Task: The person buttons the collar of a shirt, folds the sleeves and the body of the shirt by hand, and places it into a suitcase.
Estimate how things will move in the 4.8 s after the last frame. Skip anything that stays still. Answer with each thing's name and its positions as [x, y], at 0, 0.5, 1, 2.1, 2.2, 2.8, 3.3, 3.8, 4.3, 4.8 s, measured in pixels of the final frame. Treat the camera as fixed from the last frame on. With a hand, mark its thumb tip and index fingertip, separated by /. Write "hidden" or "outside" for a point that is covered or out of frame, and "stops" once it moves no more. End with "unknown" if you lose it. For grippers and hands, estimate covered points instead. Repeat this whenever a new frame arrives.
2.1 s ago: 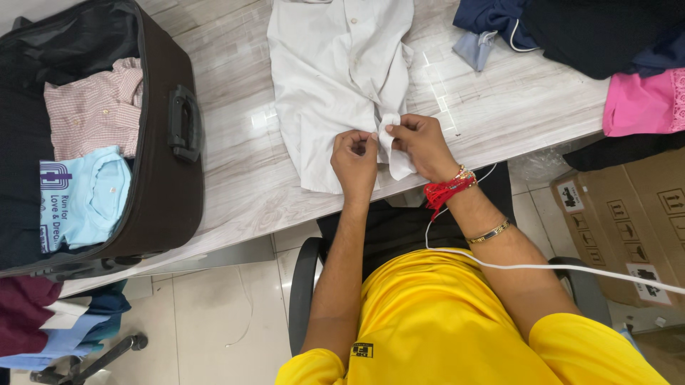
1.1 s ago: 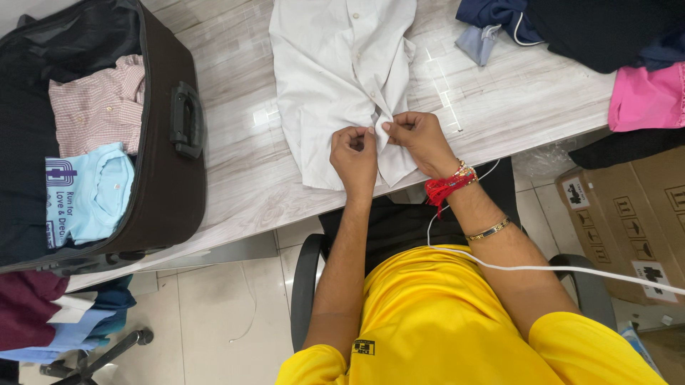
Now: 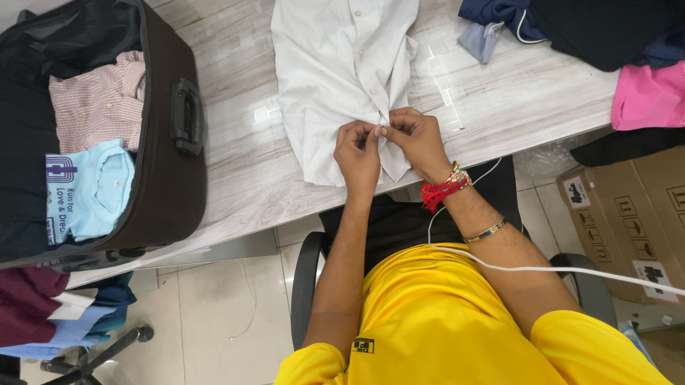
white button-up shirt: [345, 70] [345, 71] [345, 70] [345, 71] [346, 70] [346, 73] [346, 70] [344, 70] [351, 79] [354, 88]
left hand: [378, 129]/[376, 129] [377, 131]/[376, 132] [378, 131]/[375, 131] [380, 127]/[378, 129] [379, 127]/[379, 130] [381, 127]/[379, 133] [376, 130]/[377, 134] [374, 130]/[375, 133] [361, 149]/[365, 160] [293, 16]/[283, 4]
right hand: [380, 132]/[381, 127] [387, 127]/[381, 127] [385, 127]/[384, 125] [379, 130]/[386, 127] [379, 131]/[387, 128] [380, 135]/[385, 126] [379, 137]/[381, 127] [379, 129]/[382, 127] [398, 81]/[400, 96] [433, 6]/outside

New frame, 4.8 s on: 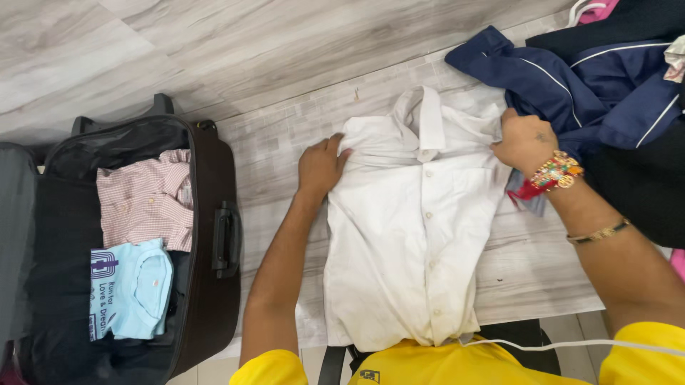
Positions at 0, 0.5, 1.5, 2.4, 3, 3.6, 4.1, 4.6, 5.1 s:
white button-up shirt: [409, 222] [418, 223] [414, 195] outside [416, 152] [382, 170] [417, 210] [415, 193] [409, 202]
left hand: [352, 151]/[341, 135] [390, 141]/[387, 100] [256, 110]/[253, 78] outside [238, 119]/[238, 110] [365, 199]/[332, 177] [387, 249]/[366, 212] [398, 198]/[372, 170] [299, 194]/[274, 179]
right hand: [493, 147]/[511, 126] [451, 117]/[454, 91] [586, 108]/[547, 74] outside [336, 300]/[318, 280] [416, 170]/[413, 143] [476, 236]/[496, 203] [415, 173]/[420, 141] [430, 177]/[430, 144]

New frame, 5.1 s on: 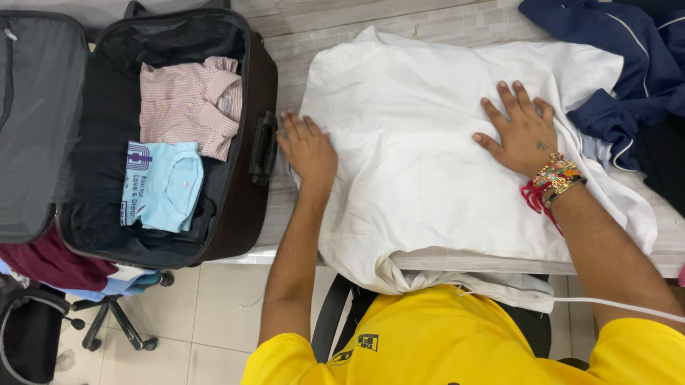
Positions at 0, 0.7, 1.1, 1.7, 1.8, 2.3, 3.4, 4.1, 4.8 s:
white button-up shirt: [444, 160] [449, 163] [435, 151] [438, 107] [440, 114] [444, 132] [460, 186] [454, 193] [450, 198]
left hand: [329, 131]/[307, 109] [365, 146]/[340, 124] [388, 125]/[365, 93] [398, 115]/[369, 80] [395, 147]/[363, 113] [328, 184]/[295, 167] [351, 277]/[353, 252] [329, 291]/[341, 253] [327, 289]/[328, 265]
right hand: [475, 138]/[483, 102] [523, 67]/[552, 37] [461, 97]/[481, 63] [472, 139]/[492, 103] [488, 155]/[509, 119] [507, 201]/[522, 166] [523, 257]/[530, 240] [596, 233]/[618, 234] [648, 210]/[636, 215]

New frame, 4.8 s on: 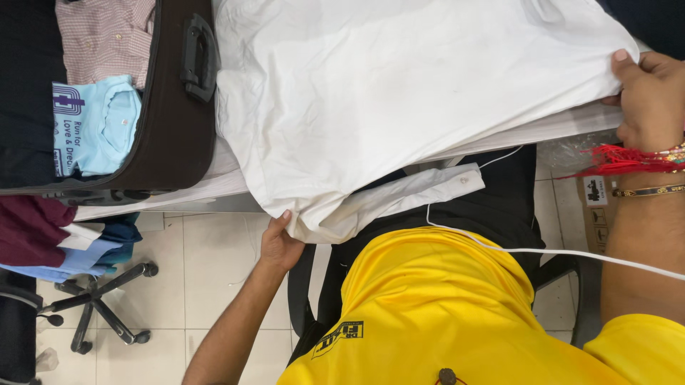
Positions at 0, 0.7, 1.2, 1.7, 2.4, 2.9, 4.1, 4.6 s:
white button-up shirt: [407, 86] [414, 96] [412, 102] [410, 57] [422, 52] [413, 39] [395, 43] [407, 32]
left hand: [290, 211]/[293, 194] [289, 223]/[294, 210] [269, 232]/[275, 223] [212, 72]/[223, 80] [252, 46]/[268, 46] [262, 63]/[256, 56] [257, 69]/[251, 67] [256, 86]/[252, 76]
right hand: [622, 55]/[610, 68] [614, 107]/[647, 92] [626, 134]/[670, 116] [620, 14]/outside [364, 120]/[379, 121] [364, 80]/[365, 93] outside [564, 30]/[564, 25]

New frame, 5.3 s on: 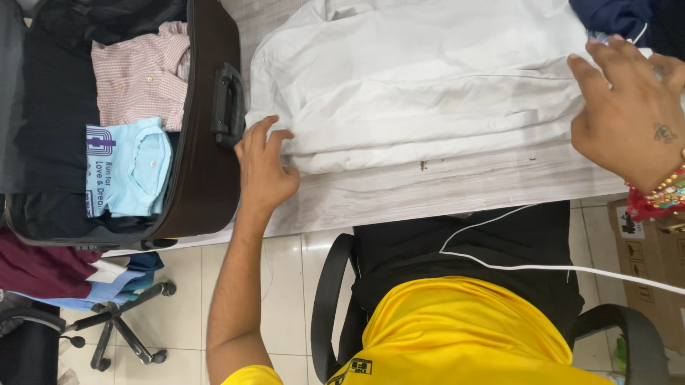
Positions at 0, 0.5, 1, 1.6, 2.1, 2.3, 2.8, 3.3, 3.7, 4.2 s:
white button-up shirt: [428, 88] [439, 88] [441, 104] [435, 99] [432, 104] [432, 93] [448, 118] [438, 137] [440, 122] [441, 138]
left hand: [283, 162]/[288, 133] [347, 165]/[327, 122] [298, 54]/[283, 19] [280, 22]/[273, 27] [273, 15]/[272, 25] [264, 9]/[260, 12] [281, 152]/[273, 146] [303, 202]/[295, 193] [307, 215]/[308, 210] [308, 229]/[314, 222]
right hand: [583, 108]/[580, 67] [486, 139]/[487, 92] [517, 11]/outside outside outside outside [635, 82]/[610, 80] [353, 92]/[371, 113] [341, 83]/[329, 81] [409, 30]/[345, 32]

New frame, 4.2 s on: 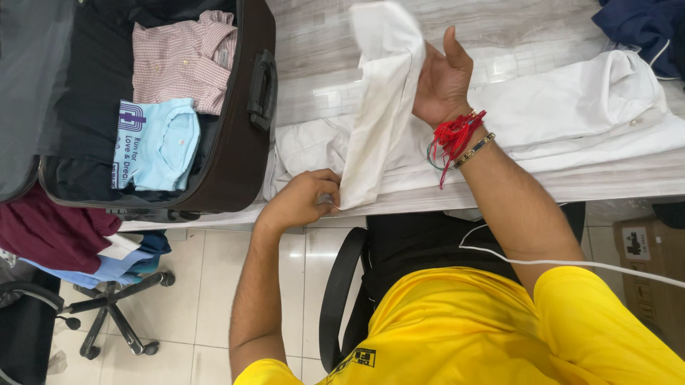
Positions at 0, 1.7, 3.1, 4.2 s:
white button-up shirt: [471, 134] [490, 121] [461, 137] [477, 97]
left hand: [332, 212]/[339, 205] [391, 64]/[380, 92] [443, 159]/[439, 117] [427, 67]/[410, 36]

